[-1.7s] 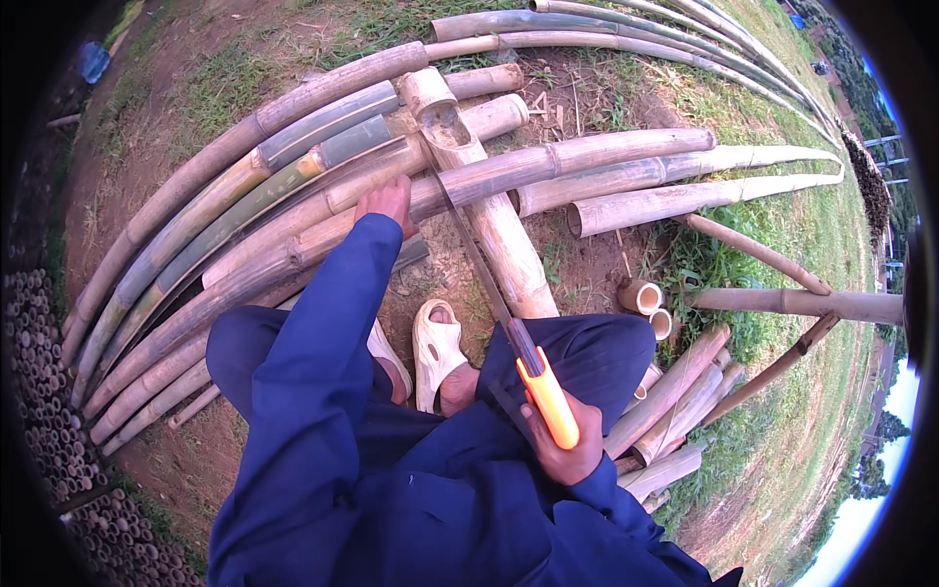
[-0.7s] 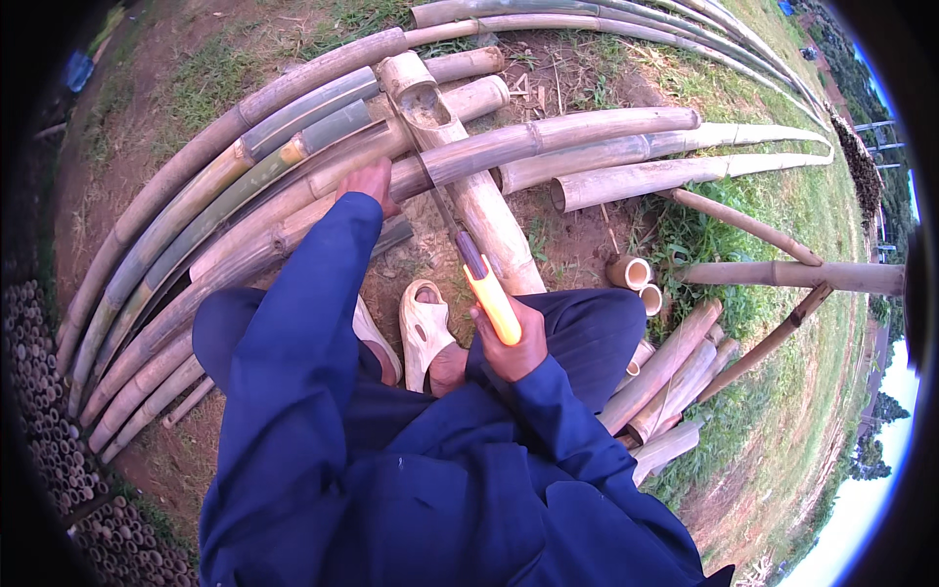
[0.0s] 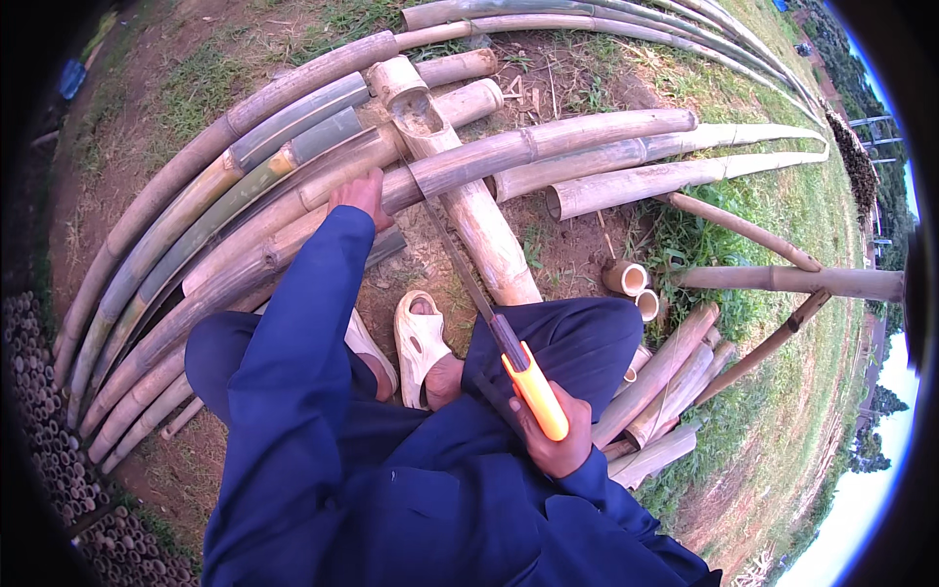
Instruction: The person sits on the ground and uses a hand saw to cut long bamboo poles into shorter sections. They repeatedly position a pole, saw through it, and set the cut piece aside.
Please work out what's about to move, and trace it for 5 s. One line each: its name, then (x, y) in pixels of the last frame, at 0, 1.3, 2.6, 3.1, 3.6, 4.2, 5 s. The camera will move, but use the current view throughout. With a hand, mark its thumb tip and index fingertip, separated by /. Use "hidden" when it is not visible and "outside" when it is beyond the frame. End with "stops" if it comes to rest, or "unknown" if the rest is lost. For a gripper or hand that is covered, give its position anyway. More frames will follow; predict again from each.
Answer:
hand saw with orange handle: (499, 326) (458, 236) (463, 239) (460, 224) (470, 261) (512, 328) (498, 330)
long brown bamboo pole: (279, 249) (291, 249) (306, 239) (298, 243) (294, 238) (295, 238) (264, 261)
right hand: (511, 391)/(516, 378) (470, 312)/(477, 304) (470, 307)/(478, 297) (469, 292)/(474, 280) (483, 331)/(487, 321) (519, 391)/(526, 381) (505, 390)/(509, 378)

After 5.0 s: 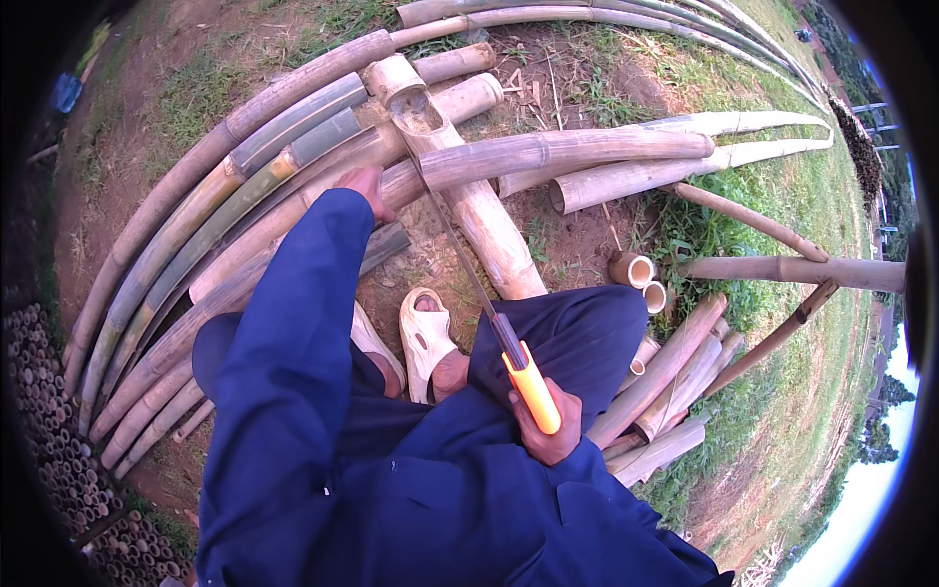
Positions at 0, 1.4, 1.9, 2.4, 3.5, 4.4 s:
hand saw with orange handle: (500, 326) (650, 274) (675, 368) (643, 366) (652, 295) (651, 332)
long brown bamboo pole: (264, 269) (255, 267) (325, 238) stops
short brown bamboo section: hidden (566, 144) (595, 145) (583, 155) (554, 155) (554, 155)
thin bamboo strip: (194, 420) (194, 420) (194, 420) (194, 420) (194, 420) (214, 408)
left hand: (387, 212)/(374, 179) (389, 204)/(371, 170) (464, 168)/(455, 124) (447, 210)/(442, 166) (309, 368)/(292, 360) (279, 342)/(277, 331)
right hand: (509, 386)/(513, 373) (627, 372)/(640, 350) (633, 419)/(643, 411) (586, 411)/(598, 402) (641, 382)/(643, 368) (671, 336)/(675, 321)

